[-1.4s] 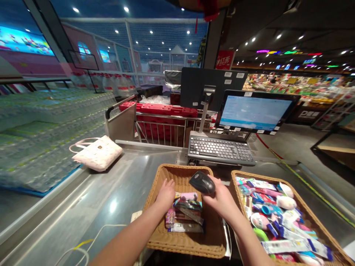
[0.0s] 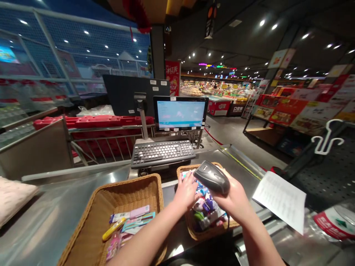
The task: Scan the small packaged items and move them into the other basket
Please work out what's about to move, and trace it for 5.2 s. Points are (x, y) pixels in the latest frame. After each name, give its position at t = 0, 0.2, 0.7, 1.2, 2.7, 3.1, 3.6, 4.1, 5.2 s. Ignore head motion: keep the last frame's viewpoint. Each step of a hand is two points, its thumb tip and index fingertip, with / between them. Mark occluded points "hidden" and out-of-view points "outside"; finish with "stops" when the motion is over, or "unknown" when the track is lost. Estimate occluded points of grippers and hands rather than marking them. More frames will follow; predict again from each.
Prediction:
black handheld barcode scanner: (212, 177) (220, 174) (227, 171) (228, 170) (219, 169) (210, 173) (195, 183) (183, 187) (162, 192)
small blue candy bottle: (206, 192) (206, 192) (206, 192) (207, 188) (195, 170) (186, 163) (175, 164) (162, 166) (138, 183)
left hand: (202, 195)/(202, 181) (206, 194)/(204, 185) (207, 193)/(202, 192) (202, 192)/(202, 189) (189, 172)/(191, 169) (178, 168)/(179, 165) (164, 171)/(165, 167) (150, 174)/(152, 170) (122, 192)/(126, 187)
right hand: (211, 189)/(207, 170) (220, 187)/(216, 169) (229, 184)/(222, 171) (230, 181)/(224, 169) (221, 181)/(216, 164) (213, 185)/(207, 167) (201, 195)/(190, 177) (189, 200)/(179, 180) (167, 205)/(158, 186)

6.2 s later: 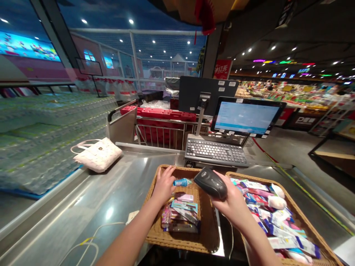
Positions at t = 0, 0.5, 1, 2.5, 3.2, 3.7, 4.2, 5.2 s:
black handheld barcode scanner: (211, 183) (206, 180) (205, 177) (304, 192) (304, 190) (309, 192) (307, 192) (282, 192)
green and pink candy pack: hidden hidden hidden (244, 184) (248, 186) (249, 188) (249, 187) (252, 164)
left hand: (173, 185)/(175, 184) (175, 187)/(176, 186) (174, 184)/(177, 185) (232, 182)/(233, 182) (242, 186)/(238, 185) (250, 192)/(238, 185) (246, 188)/(238, 185) (236, 168)/(236, 160)
right hand: (214, 195)/(207, 176) (208, 191)/(203, 175) (207, 187)/(201, 172) (306, 205)/(298, 196) (306, 202)/(298, 194) (311, 204)/(302, 194) (310, 205)/(301, 197) (288, 207)/(278, 185)

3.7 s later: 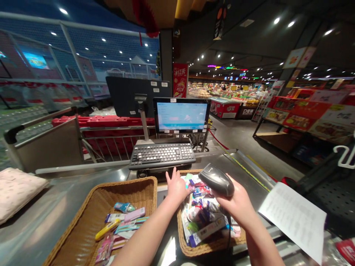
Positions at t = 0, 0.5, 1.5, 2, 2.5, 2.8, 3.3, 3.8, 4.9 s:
black handheld barcode scanner: (216, 180) (214, 181) (195, 187) (186, 191) (172, 186) (160, 184) (149, 186) (141, 189) (199, 181)
green and pink candy pack: (190, 185) (188, 186) (169, 167) (158, 166) (142, 172) (129, 183) (119, 208) (118, 224) (121, 245)
left hand: (193, 188)/(185, 185) (189, 187)/(184, 184) (163, 173)/(163, 164) (152, 173)/(154, 162) (137, 179)/(139, 169) (124, 191)/(127, 181) (113, 215)/(117, 205) (112, 234)/(119, 224) (185, 203)/(192, 194)
right hand: (216, 191)/(213, 183) (215, 193)/(212, 186) (199, 201)/(193, 181) (188, 206)/(181, 182) (173, 200)/(171, 180) (161, 197)/(160, 180) (149, 199)/(149, 190) (142, 202)/(142, 197) (197, 194)/(196, 188)

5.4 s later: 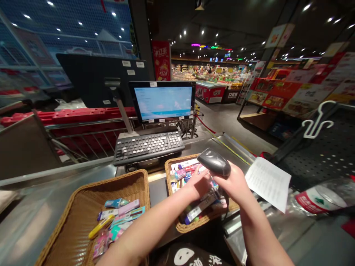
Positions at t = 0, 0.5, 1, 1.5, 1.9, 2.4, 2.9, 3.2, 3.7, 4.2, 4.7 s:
black handheld barcode scanner: (214, 163) (217, 162) (213, 161) (190, 166) (179, 169) (176, 170) (170, 172) (165, 173) (156, 177) (142, 183) (128, 192)
long white and purple snack packet: hidden (202, 178) (191, 164) (168, 154) (158, 153) (155, 154) (147, 163) (142, 169) (132, 194) (124, 205) (122, 231)
left hand: (211, 184)/(214, 185) (210, 189)/(215, 184) (185, 176)/(183, 176) (156, 163)/(156, 162) (142, 161)/(143, 159) (139, 163)/(139, 161) (130, 171)/(129, 169) (122, 180)/(123, 179) (109, 207)/(109, 207) (98, 221)/(97, 222) (92, 249)/(95, 243)
right hand: (214, 173)/(214, 171) (216, 173)/(216, 172) (211, 172)/(210, 165) (190, 179)/(188, 161) (180, 182)/(177, 166) (177, 183)/(173, 166) (172, 183)/(169, 168) (168, 185)/(162, 168) (158, 189)/(154, 170) (145, 196)/(140, 177) (129, 206)/(125, 187)

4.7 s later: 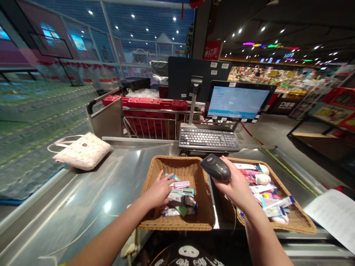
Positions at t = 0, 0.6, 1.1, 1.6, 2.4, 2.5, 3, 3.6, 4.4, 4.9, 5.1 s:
black handheld barcode scanner: (216, 168) (233, 172) (297, 173) (323, 180) (302, 170) (299, 170) (274, 168) (264, 166) (240, 162) (230, 162) (227, 162)
long white and purple snack packet: (179, 198) (176, 212) (181, 203) stops
long white and purple snack packet: hidden hidden hidden hidden (258, 163) (261, 158) (261, 148) (242, 146) (209, 153) (191, 165) (189, 169)
left hand: (170, 199)/(171, 197) (173, 204)/(176, 198) (233, 196)/(234, 189) (252, 214)/(251, 210) (242, 163)/(241, 168) (242, 158)/(241, 163) (240, 149)/(238, 154) (224, 147)/(223, 152) (194, 154)/(195, 160) (178, 166)/(178, 172) (176, 170)/(177, 176)
right hand: (217, 178)/(213, 163) (232, 182)/(231, 165) (294, 185)/(292, 167) (316, 190)/(315, 172) (303, 182)/(298, 163) (300, 181)/(295, 162) (281, 181)/(271, 164) (271, 179)/(261, 162) (246, 174)/(237, 160) (236, 173)/(228, 159) (233, 173)/(225, 160)

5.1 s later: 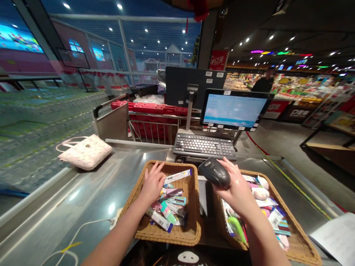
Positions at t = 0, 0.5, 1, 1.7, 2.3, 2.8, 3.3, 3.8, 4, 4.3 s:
black handheld barcode scanner: (214, 172) (208, 174) (209, 174) (269, 179) (318, 194) (318, 193) (313, 189) (283, 180) (266, 179) (249, 179)
long white and purple snack packet: (177, 177) (177, 191) (175, 208) (174, 206) stops
white round wrapped lollipop: (261, 194) (261, 194) (261, 194) (261, 194) (261, 194) (262, 189) (262, 167) (233, 156) (220, 154) (209, 152)
left hand: (164, 177)/(165, 183) (166, 188)/(167, 196) (168, 206)/(168, 208) (210, 189)/(211, 185) (256, 186)/(253, 186) (254, 186)/(254, 189) (249, 167)/(249, 172) (223, 156)/(222, 162) (210, 155)/(210, 160) (198, 154)/(199, 159)
right hand: (218, 185)/(212, 170) (213, 186)/(205, 172) (214, 186)/(207, 172) (268, 191)/(270, 173) (313, 204)/(315, 187) (317, 204)/(317, 186) (312, 201)/(312, 183) (285, 195)/(278, 172) (270, 195)/(260, 171) (254, 194)/(244, 170)

